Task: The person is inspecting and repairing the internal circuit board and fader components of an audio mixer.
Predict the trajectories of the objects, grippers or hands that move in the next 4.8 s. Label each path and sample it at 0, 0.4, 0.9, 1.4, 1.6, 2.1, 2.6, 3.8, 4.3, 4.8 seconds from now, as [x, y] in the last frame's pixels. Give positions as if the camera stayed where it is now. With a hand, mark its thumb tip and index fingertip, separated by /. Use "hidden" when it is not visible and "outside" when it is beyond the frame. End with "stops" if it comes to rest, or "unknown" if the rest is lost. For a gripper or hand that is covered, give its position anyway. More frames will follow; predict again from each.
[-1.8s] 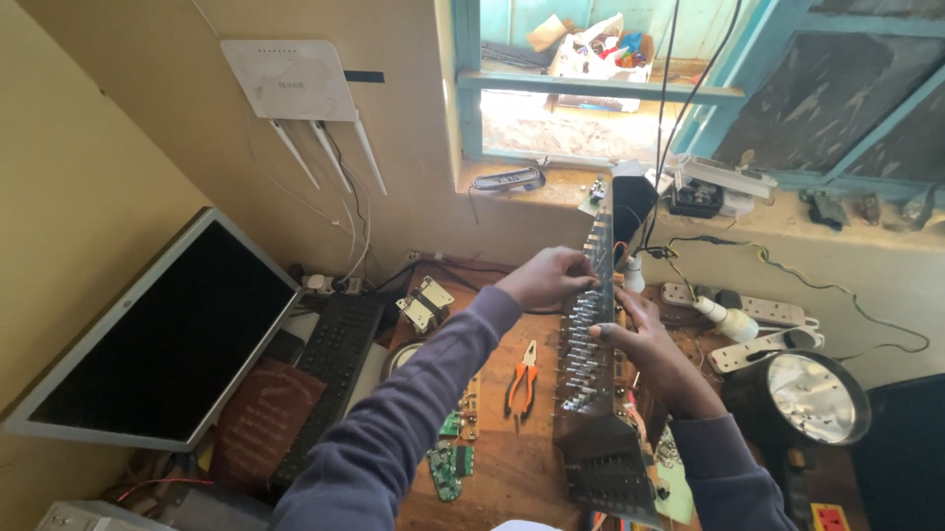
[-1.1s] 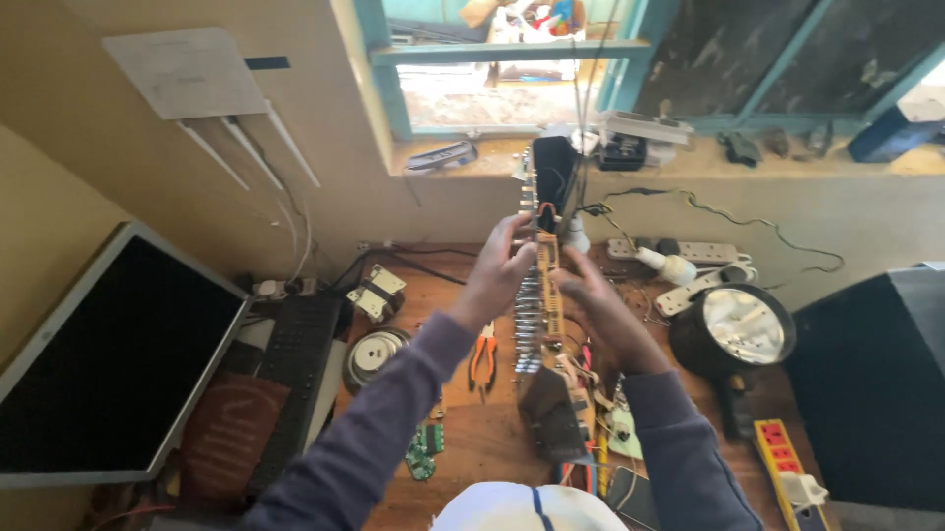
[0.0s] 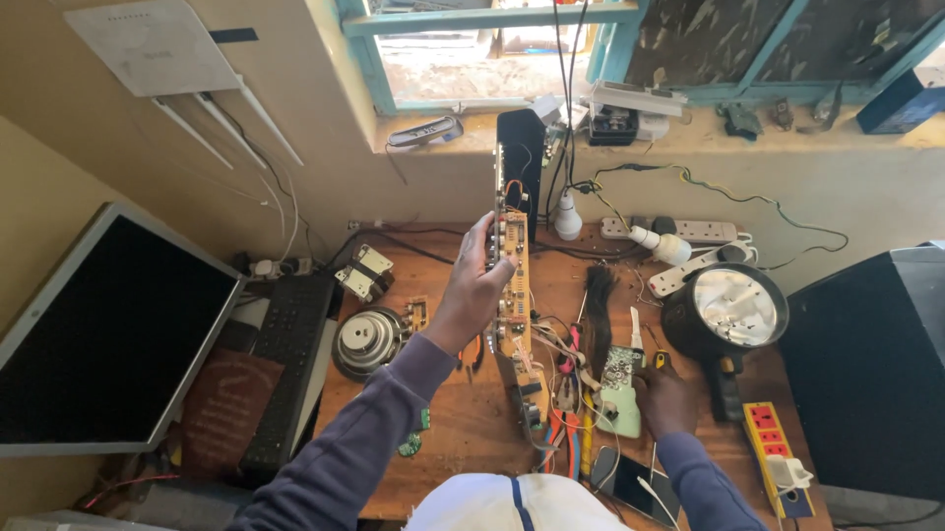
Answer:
small metal nut: hidden hidden hidden [634, 361] [634, 370] hidden hidden [558, 275] [531, 267] [531, 264]
left hand: [513, 257]/[495, 210] [515, 258]/[497, 213] [514, 257]/[496, 215] [520, 285]/[521, 251] [523, 291]/[533, 265] [521, 289]/[531, 272] [527, 288]/[537, 273] [538, 283]/[546, 263] [524, 266]/[527, 262] [523, 268]/[529, 264]
right hand: [633, 380]/[636, 374] [619, 380]/[619, 377] [617, 381]/[624, 379] [635, 362]/[639, 362] [632, 373]/[634, 364] [638, 382]/[642, 373] [637, 386]/[636, 375] [563, 283]/[563, 273] [539, 278]/[540, 260] [583, 282]/[586, 273]

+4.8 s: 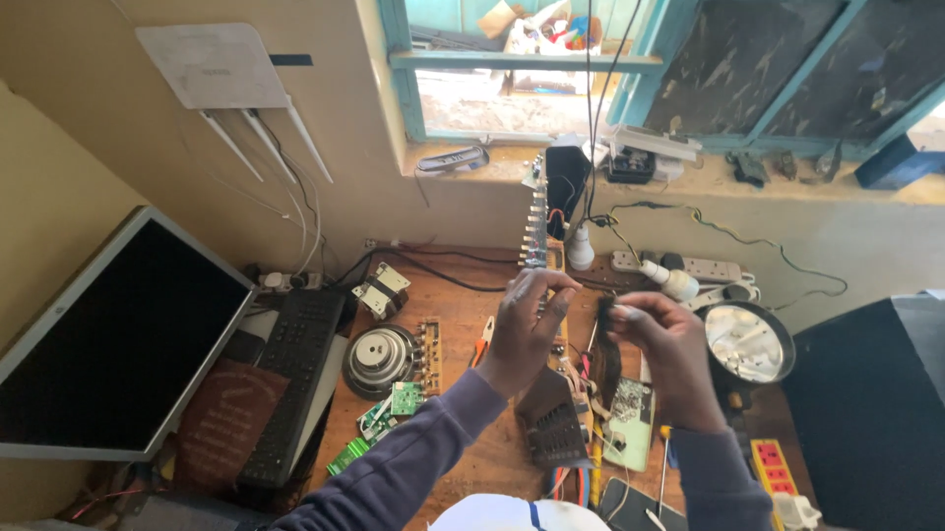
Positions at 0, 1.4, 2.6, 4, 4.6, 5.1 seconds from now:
audio mixer panel with circuit boards: [548, 320] [558, 318] [548, 320] [520, 318] [522, 316] [532, 314]
small metal nut: [577, 288] [604, 298] [586, 286] [513, 341] [519, 343] hidden
left hand: [569, 291]/[575, 287] [594, 303]/[602, 298] [577, 286]/[586, 276] [509, 344]/[515, 344] [514, 347]/[518, 345] [528, 358]/[530, 348]
right hand: [617, 309]/[618, 300] [652, 352]/[655, 349] [591, 298]/[594, 286] [521, 322]/[543, 308] [525, 323]/[544, 310] [532, 324]/[558, 309]

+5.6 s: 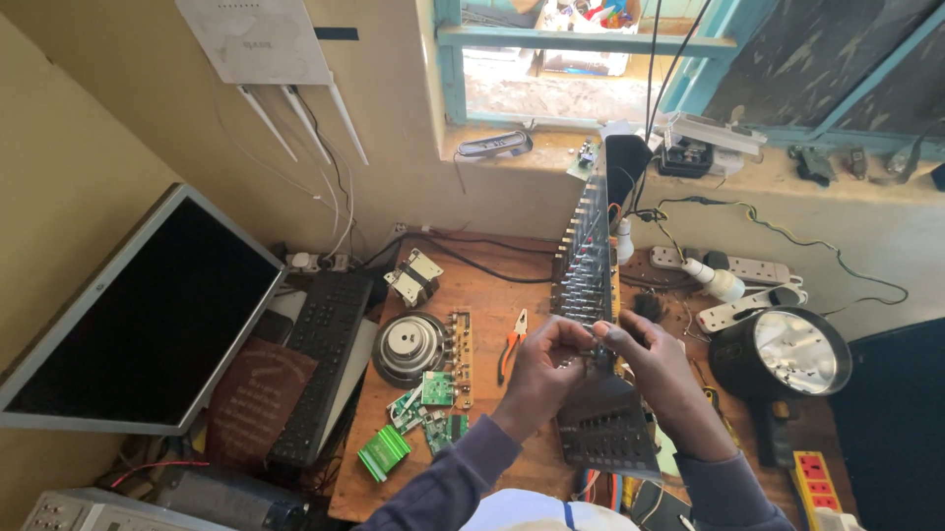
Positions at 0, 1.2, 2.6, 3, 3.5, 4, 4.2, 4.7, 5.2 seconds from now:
left hand: [589, 361]/[591, 340] [588, 345]/[586, 356] [589, 358]/[587, 355] [593, 356]/[589, 365] [592, 355]/[595, 352] [583, 354]/[575, 342] [593, 353]/[589, 350] [593, 345]/[584, 365] [581, 367]/[584, 347]

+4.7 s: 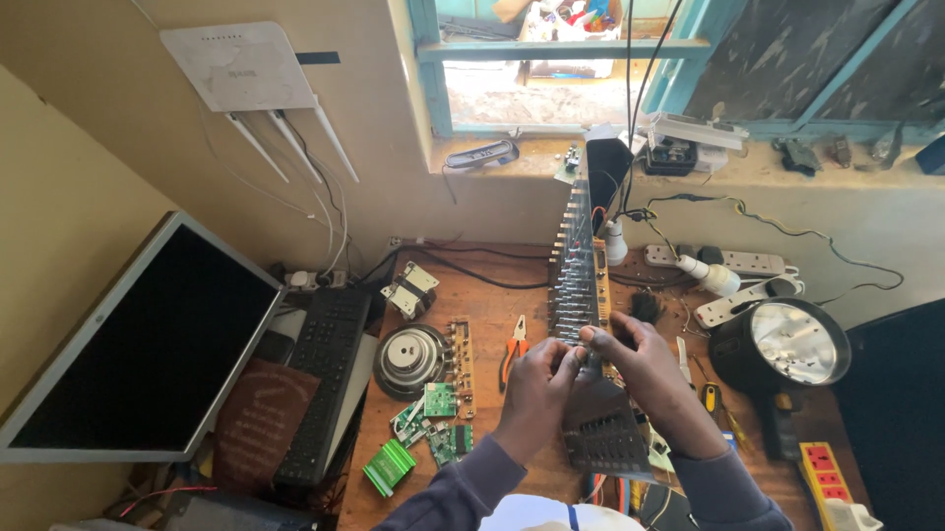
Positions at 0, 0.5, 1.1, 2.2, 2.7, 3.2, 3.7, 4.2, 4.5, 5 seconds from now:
left hand: [581, 350]/[574, 370] [572, 372]/[574, 351] [576, 359]/[573, 355] [584, 354]/[567, 370] [582, 353]/[567, 368] [586, 351]/[571, 366] [575, 360]/[576, 359] [580, 365]/[578, 359] [577, 366]/[581, 356] [582, 359]/[581, 355]

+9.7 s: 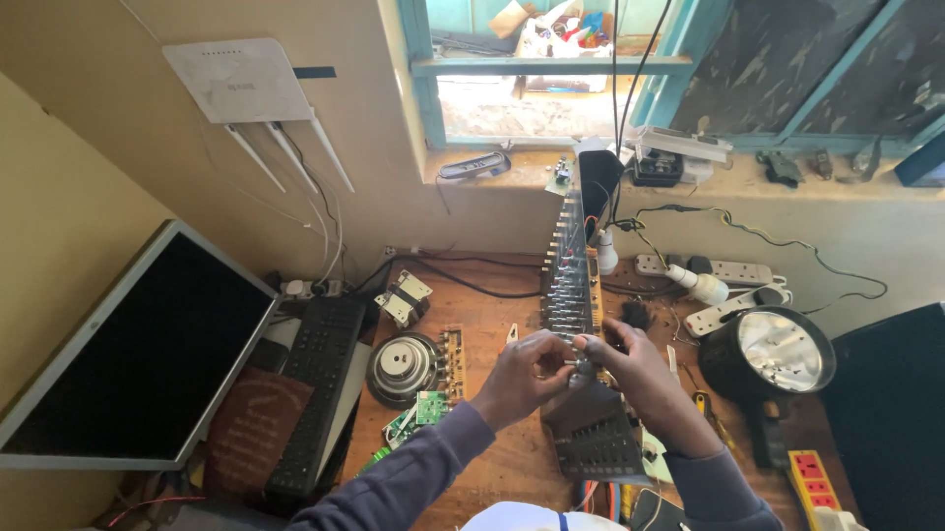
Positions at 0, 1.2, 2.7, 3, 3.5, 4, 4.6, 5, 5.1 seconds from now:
audio mixer panel with circuit boards: [577, 323] [576, 329] [579, 322] [577, 324] [589, 321] [607, 325] [591, 322] [595, 324] [597, 330]
left hand: [569, 370]/[566, 364] [570, 365]/[567, 362] [581, 363]/[571, 358] [570, 364]/[569, 368] [593, 366]/[588, 357] [594, 310]/[569, 293] [576, 254]/[570, 263] [587, 256]/[581, 259] [584, 260]/[582, 258]
right hand: [580, 336]/[600, 317] [569, 335]/[598, 322] [572, 334]/[604, 320] [570, 334]/[601, 322] [591, 336]/[615, 322] [620, 280]/[617, 276] [612, 268]/[605, 268] [613, 271]/[606, 269] [622, 273]/[614, 270]

